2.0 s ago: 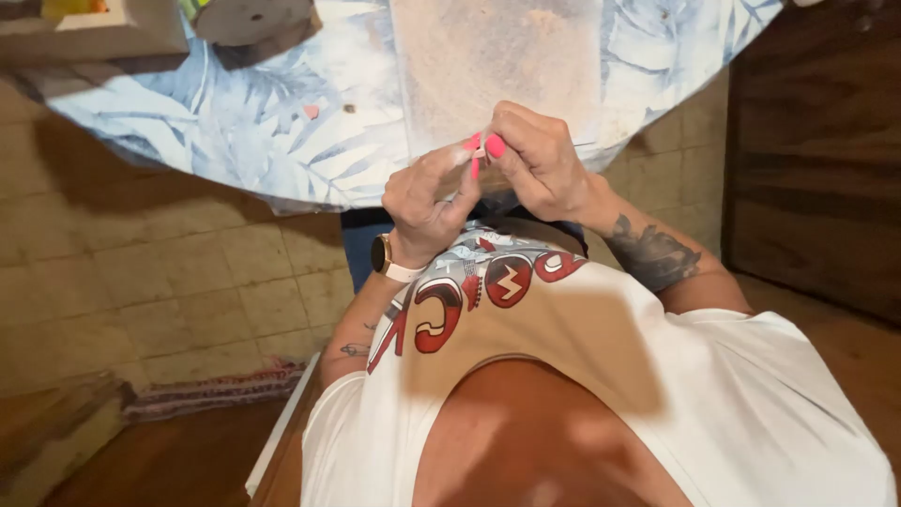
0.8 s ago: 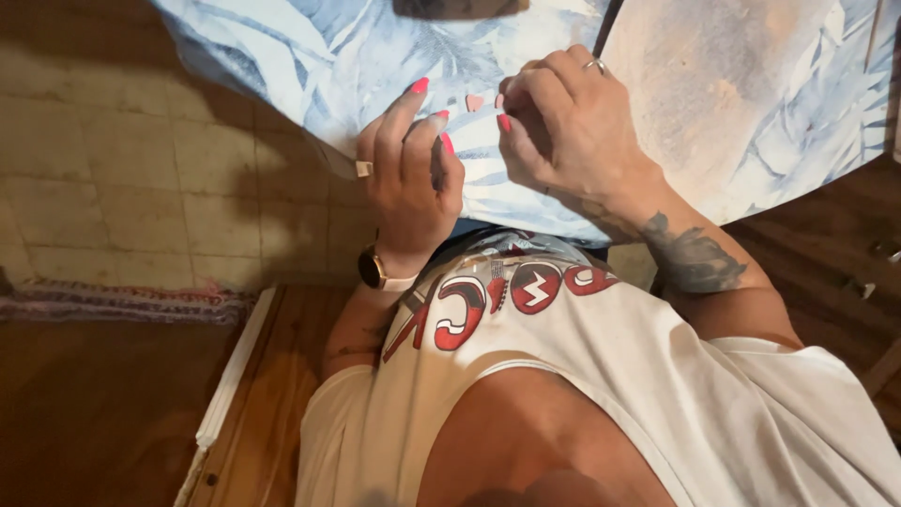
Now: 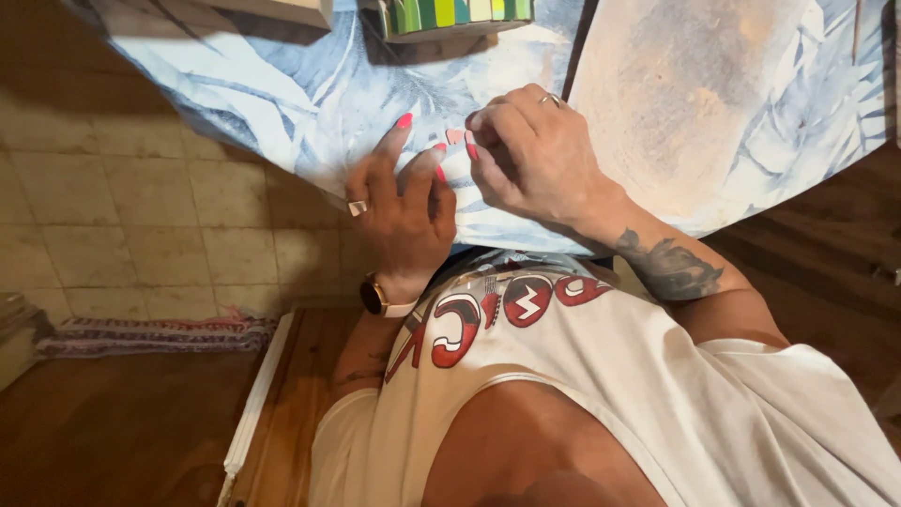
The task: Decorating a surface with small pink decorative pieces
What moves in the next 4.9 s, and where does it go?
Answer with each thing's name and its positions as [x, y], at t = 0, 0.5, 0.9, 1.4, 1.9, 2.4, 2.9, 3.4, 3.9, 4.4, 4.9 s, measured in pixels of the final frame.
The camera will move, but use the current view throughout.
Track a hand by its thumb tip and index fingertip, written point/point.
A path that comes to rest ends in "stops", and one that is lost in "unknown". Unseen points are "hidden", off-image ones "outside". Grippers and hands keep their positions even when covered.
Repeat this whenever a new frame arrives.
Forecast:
small pink tile piece: [469, 137] [465, 142] [449, 136] stops
small yellow tile piece: hidden hidden hidden hidden hidden outside outside outside outside [633, 149] [690, 274]
left hand: [428, 169]/[440, 150] [424, 173]/[440, 153] [430, 184]/[437, 161] [446, 206]/[449, 178] [427, 192]/[444, 173] [428, 184]/[440, 164] [425, 183]/[436, 162] [426, 182]/[435, 162] [509, 189]/[504, 143] [653, 264]/[686, 249] [685, 302]/[732, 292]
right hand: [481, 148]/[483, 128] [478, 153]/[484, 133] [499, 142]/[503, 124] unknown

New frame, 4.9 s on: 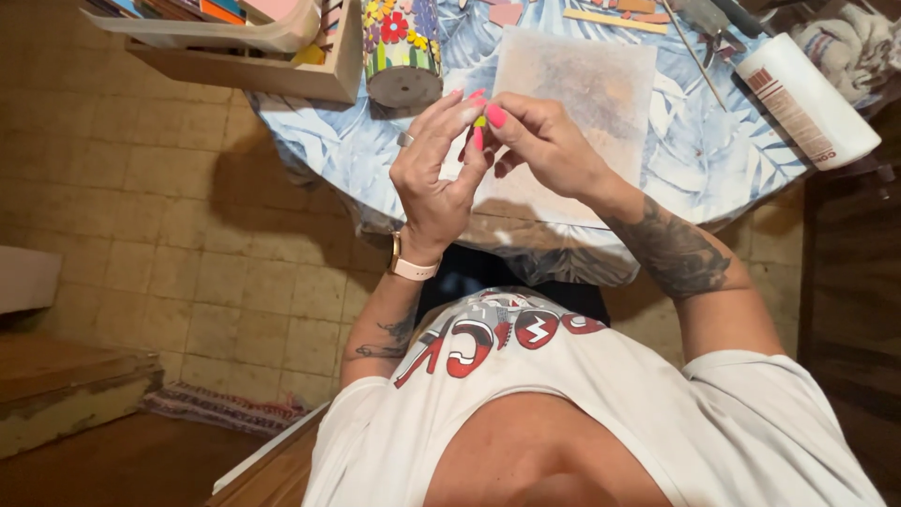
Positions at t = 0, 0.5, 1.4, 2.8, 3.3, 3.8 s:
small yellow tile piece: [480, 121] hidden hidden hidden hidden [542, 187]
left hand: [475, 132]/[482, 107] [532, 185]/[524, 159] [560, 262]/[566, 204] [557, 267]/[563, 203] [562, 243]/[559, 195] [535, 201]/[543, 172]
right hand: [491, 115]/[479, 140] [553, 154]/[558, 161] [606, 202]/[616, 200] [547, 141]/[555, 147] [644, 206]/[650, 190] [544, 181]/[543, 203]

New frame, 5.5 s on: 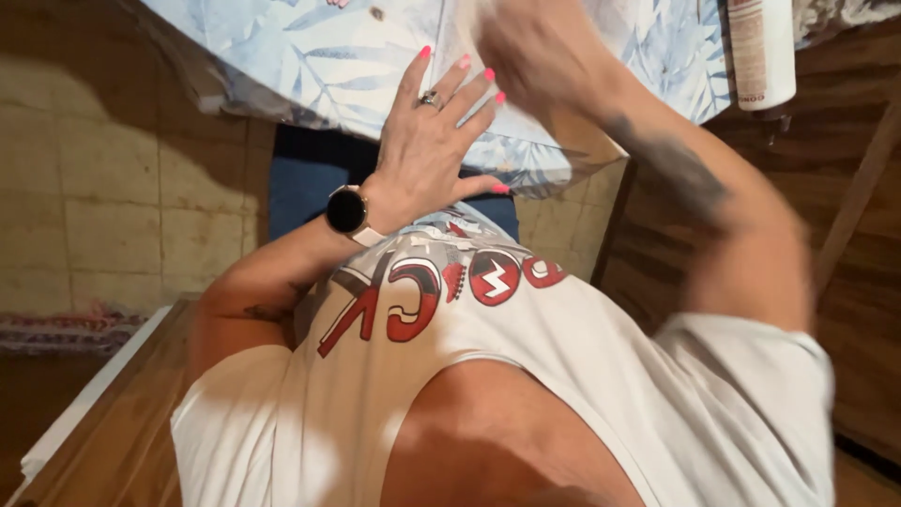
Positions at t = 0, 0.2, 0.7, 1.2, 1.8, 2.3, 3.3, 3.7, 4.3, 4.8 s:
small yellow tile piece: hidden hidden [541, 106] hidden hidden [558, 121] [542, 123] hidden hidden hidden
left hand: [507, 189]/[499, 97] [510, 190]/[500, 101] [528, 124]/[550, 90] [529, 125]/[544, 99] [494, 165]/[498, 103] [538, 134]/[555, 88] [529, 131]/[542, 112] [520, 152]/[517, 116] [505, 186]/[505, 119] [495, 193]/[500, 112]
right hand: [504, 78]/[523, 83] [586, 129]/[598, 125] [554, 104]/[542, 127] [552, 111]/[542, 134] [494, 39]/[498, 48] [568, 119]/[573, 135] [551, 122]/[539, 148] [583, 125]/[585, 138] [496, 20]/[505, 31] [502, 33]/[523, 44]

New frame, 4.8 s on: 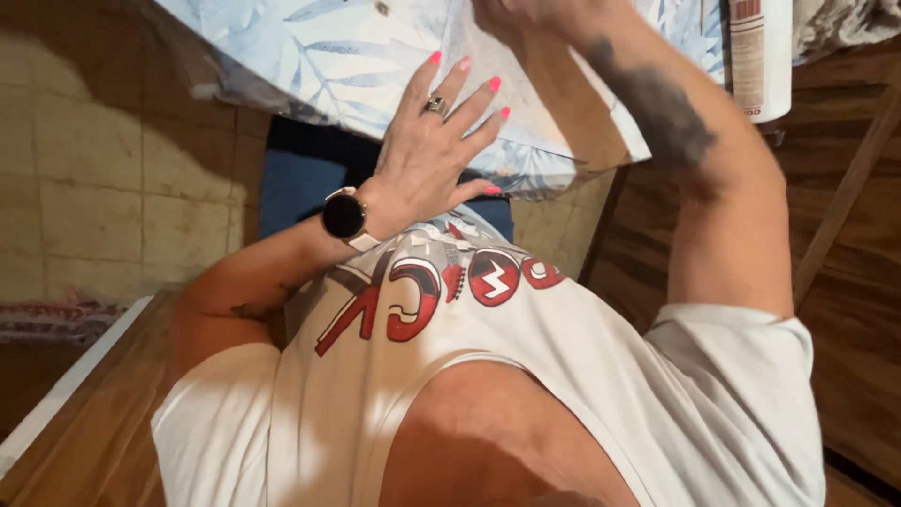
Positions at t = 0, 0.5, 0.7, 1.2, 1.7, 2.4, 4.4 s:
left hand: [494, 192]/[503, 110] [529, 159]/[526, 106] [526, 144]/[550, 110] [530, 148]/[543, 127] [503, 171]/[519, 112] [539, 154]/[533, 102] [516, 186]/[529, 117]
right hand: [509, 27]/[529, 40] [589, 150]/[598, 140] [565, 137]/[550, 154] [560, 135]/[546, 154] [560, 118]/[570, 126] [596, 134]/[611, 128] unknown

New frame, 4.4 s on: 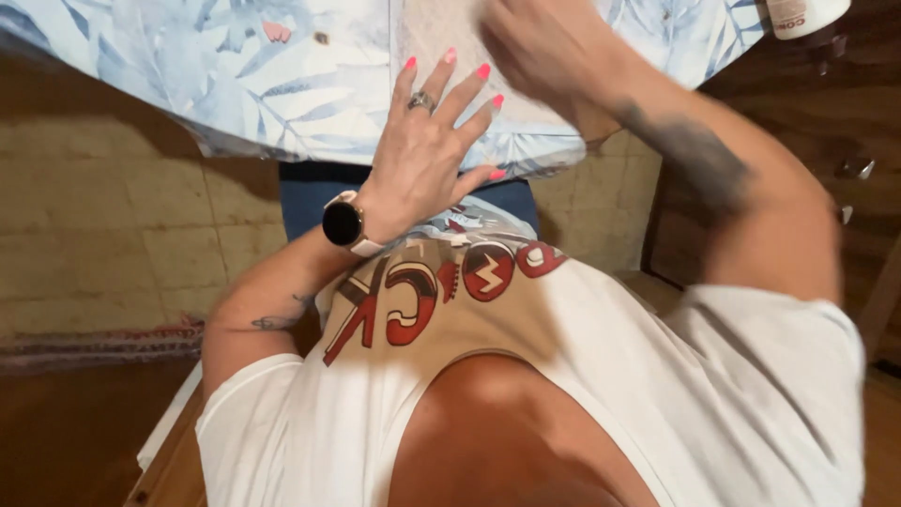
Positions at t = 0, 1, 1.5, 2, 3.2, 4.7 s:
small yellow tile piece: hidden [525, 106] hidden hidden [502, 115] [491, 94]
left hand: [499, 175]/[496, 101] [510, 118]/[522, 95] [494, 161]/[486, 111] [490, 174]/[480, 112] [495, 129]/[499, 101] [474, 114]/[486, 64]

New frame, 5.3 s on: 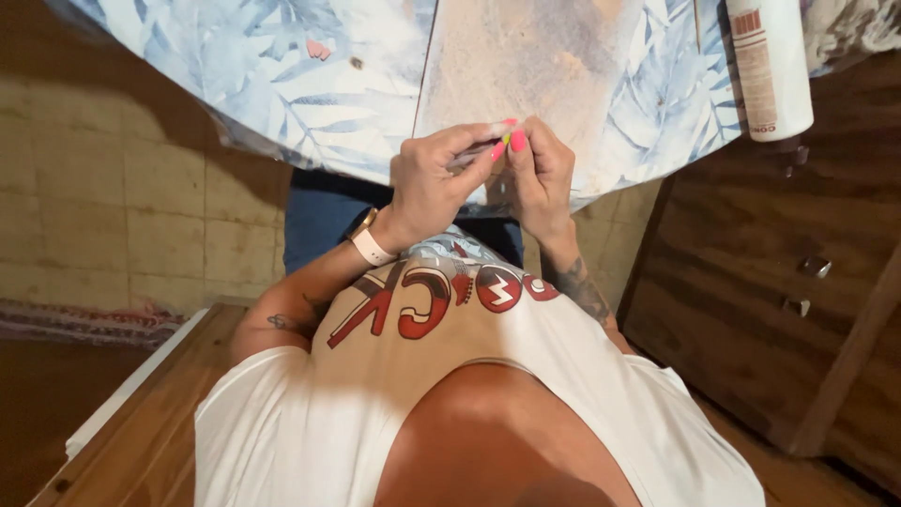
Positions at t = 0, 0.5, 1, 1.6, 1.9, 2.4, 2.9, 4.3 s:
left hand: [498, 148]/[504, 127] [483, 170]/[487, 136] [476, 200]/[480, 140] [492, 214]/[486, 135] [499, 151]/[512, 110] [509, 138]/[516, 105] [513, 145]/[532, 99] [509, 149]/[521, 121]
right hand: [518, 136]/[505, 158] [524, 100]/[531, 115] [475, 81]/[496, 82] [555, 183]/[553, 160] [519, 144]/[513, 156] [520, 122]/[501, 132] [520, 130]/[503, 136] [519, 132]/[506, 149]

